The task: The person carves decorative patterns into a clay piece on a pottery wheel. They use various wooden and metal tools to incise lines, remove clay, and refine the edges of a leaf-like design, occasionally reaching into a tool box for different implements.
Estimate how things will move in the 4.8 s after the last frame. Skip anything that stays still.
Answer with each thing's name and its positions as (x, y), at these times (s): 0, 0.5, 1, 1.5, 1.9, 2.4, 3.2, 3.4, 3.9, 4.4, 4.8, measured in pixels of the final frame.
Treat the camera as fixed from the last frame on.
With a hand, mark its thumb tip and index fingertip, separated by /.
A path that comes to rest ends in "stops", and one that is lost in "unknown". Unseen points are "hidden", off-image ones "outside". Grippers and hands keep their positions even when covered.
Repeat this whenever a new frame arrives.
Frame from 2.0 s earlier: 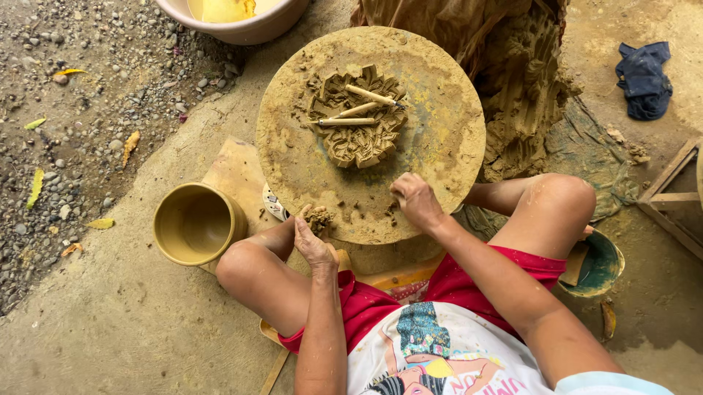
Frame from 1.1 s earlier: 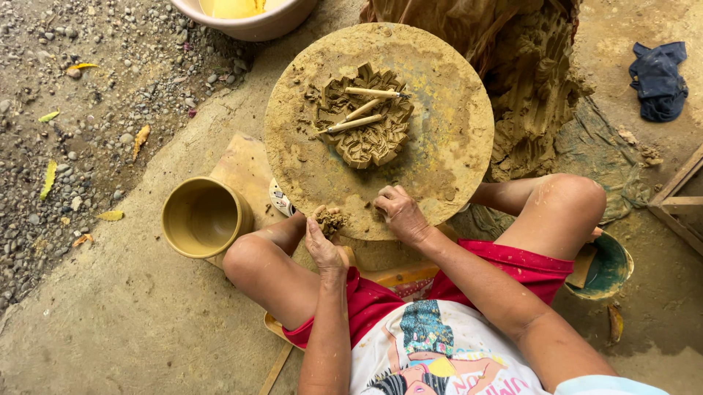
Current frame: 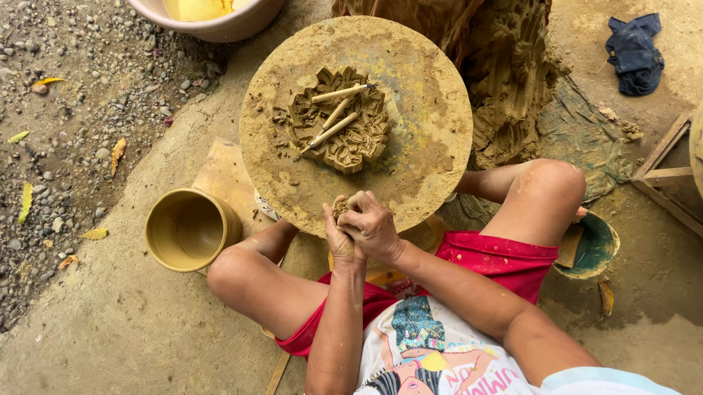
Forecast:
round pottery wheel: (356, 127) (348, 131) (358, 127) (353, 134) (363, 143) (364, 134) (360, 138) stops
clump of clay scraps: (342, 208) (305, 227) (335, 228) (293, 227) (302, 243) (334, 241) (328, 243) (320, 245) (314, 243) (342, 247) (329, 245)
left hand: (323, 208)/(342, 202) (278, 224)/(293, 212) (312, 221)/(326, 212) (269, 222)/(278, 212) (280, 239)/(291, 227) (312, 237)/(322, 227) (304, 242)/(315, 230) (298, 242)/(310, 231) (292, 240)/(302, 229) (321, 240)/(333, 231) (310, 240)/(320, 231)
right hand: (339, 224)/(344, 224) (383, 171)/(389, 154) (412, 197)/(407, 208) (438, 99)/(427, 106) (424, 69)/(413, 74) (442, 67)/(435, 73) (382, 205)/(374, 206) (400, 194)/(394, 188) (403, 206)/(402, 193) (402, 207)/(397, 201) (415, 205)/(408, 195)

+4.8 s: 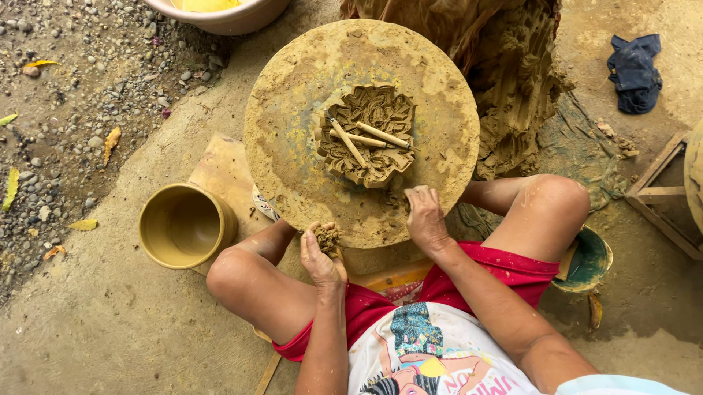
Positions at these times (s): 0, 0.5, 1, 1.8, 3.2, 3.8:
round pottery wheel: (361, 134) (358, 131) (354, 130) (353, 130) (349, 130) (346, 134)
clump of clay scraps: (326, 238) (335, 239) (339, 239) (347, 241) stops
left hand: (307, 232)/(317, 224) (316, 232)/(327, 223) (320, 232)/(332, 224) (330, 232)/(340, 225) stops
right hand: (414, 201)/(407, 191) (386, 200)/(386, 198) (378, 203)/(379, 208) (400, 224)/(392, 210) (415, 192)/(408, 179) (397, 223)/(396, 216)

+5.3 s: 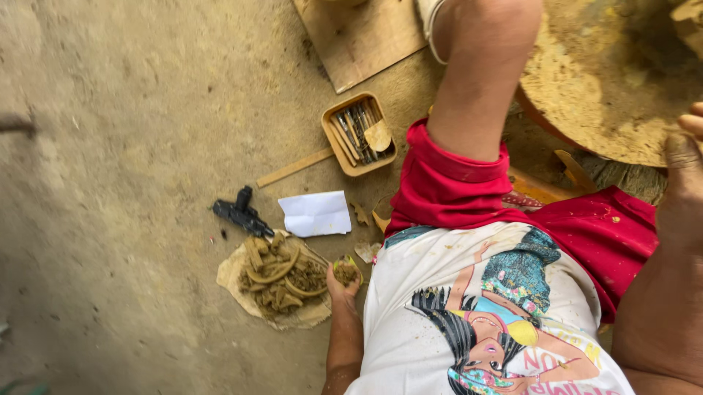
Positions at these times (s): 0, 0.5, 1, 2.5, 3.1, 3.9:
left hand: (327, 257)/(338, 257) (294, 247)/(296, 249) (655, 299)/outside outside outside outside
right hand: (677, 151)/(681, 139) (649, 142)/(671, 131) outside outside outside outside

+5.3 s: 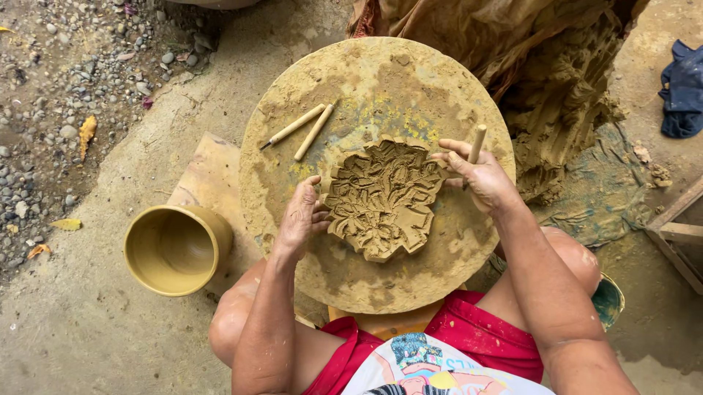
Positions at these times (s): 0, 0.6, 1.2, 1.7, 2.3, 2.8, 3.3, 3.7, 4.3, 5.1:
round pottery wheel: (378, 176) (381, 175) (372, 176) (401, 180) stops
wooden-handled carving tool: (314, 132) (314, 132) (314, 132) (314, 132) (314, 132) (314, 132) (341, 120) (356, 80) (384, 157) (464, 132)
wooden-handled carving tool: (476, 148) (468, 155) (511, 136) (461, 208) (343, 139) (339, 171) stops
left hand: (310, 186)/(320, 178) (304, 182)/(319, 173) (295, 179)/(305, 164) (375, 226)/(374, 204) (265, 162)/(265, 155) (265, 166)/(267, 159) (267, 168)/(269, 166) (271, 165)/(272, 164) (330, 175)/(331, 167) (402, 216)/(380, 176)
right hand: (450, 155)/(440, 144) (444, 168)/(434, 153) (496, 125)/(468, 142) (438, 232)/(418, 223) (365, 135)/(361, 141) (350, 140)/(344, 141) (416, 105)/(409, 102) (441, 77)/(442, 87) (452, 178)/(456, 175) (466, 160)/(462, 153)

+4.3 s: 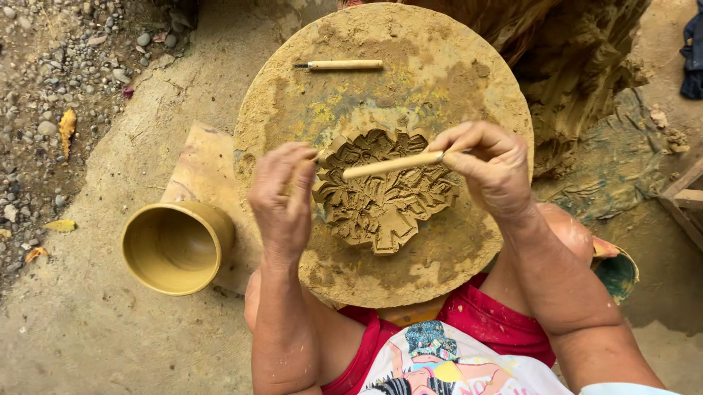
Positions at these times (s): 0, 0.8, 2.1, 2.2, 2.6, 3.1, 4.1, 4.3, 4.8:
carved tree-shaped clay piece: (386, 191) (386, 191) (383, 167) (385, 166) (383, 162) (381, 163) (390, 167) stops
wooden-handled carving tool: (393, 166) (487, 130) (464, 118) (466, 115) (460, 112) (467, 119) (474, 103) (507, 95) (413, 192)
left hand: (314, 160)/(314, 151) (398, 204)/(372, 161) (313, 169)/(296, 147) (316, 163)/(298, 145) (319, 166)/(301, 141) (319, 161)/(297, 142) (284, 168)/(282, 181) (290, 179)/(288, 188) (283, 162)/(286, 183)
right hand: (451, 157)/(455, 154) (465, 135)/(460, 126) (446, 147)/(446, 128) (448, 142)/(446, 125) (437, 141)/(440, 122) (451, 146)/(451, 126) (464, 118)/(463, 107) (509, 96)/(496, 94) (413, 223)/(406, 221)

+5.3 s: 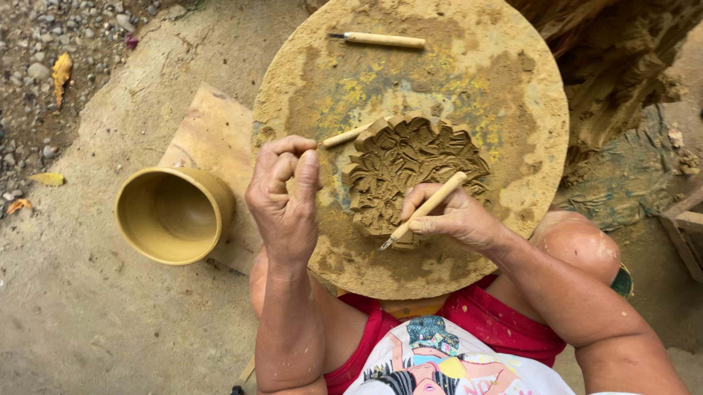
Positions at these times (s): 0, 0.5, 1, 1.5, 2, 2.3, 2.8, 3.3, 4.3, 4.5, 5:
wooden-handled carving tool: (428, 205) (440, 178) (424, 189) (414, 202) (415, 193) (401, 194) (395, 187) stops
left hand: (313, 154)/(317, 175) (289, 175)/(290, 183) (337, 209)/(322, 206) (323, 200)/(311, 201) (346, 214)/(341, 216) (347, 227)/(344, 220) (346, 225)/(341, 225) stops
right hand: (413, 223)/(408, 217) (415, 199)/(412, 193) (399, 215)/(394, 210) (390, 225)/(385, 219) (386, 217)/(382, 209) (377, 216)/(374, 213) (373, 209)/(371, 206) (369, 207)/(370, 207) (371, 210)/(376, 211) stops

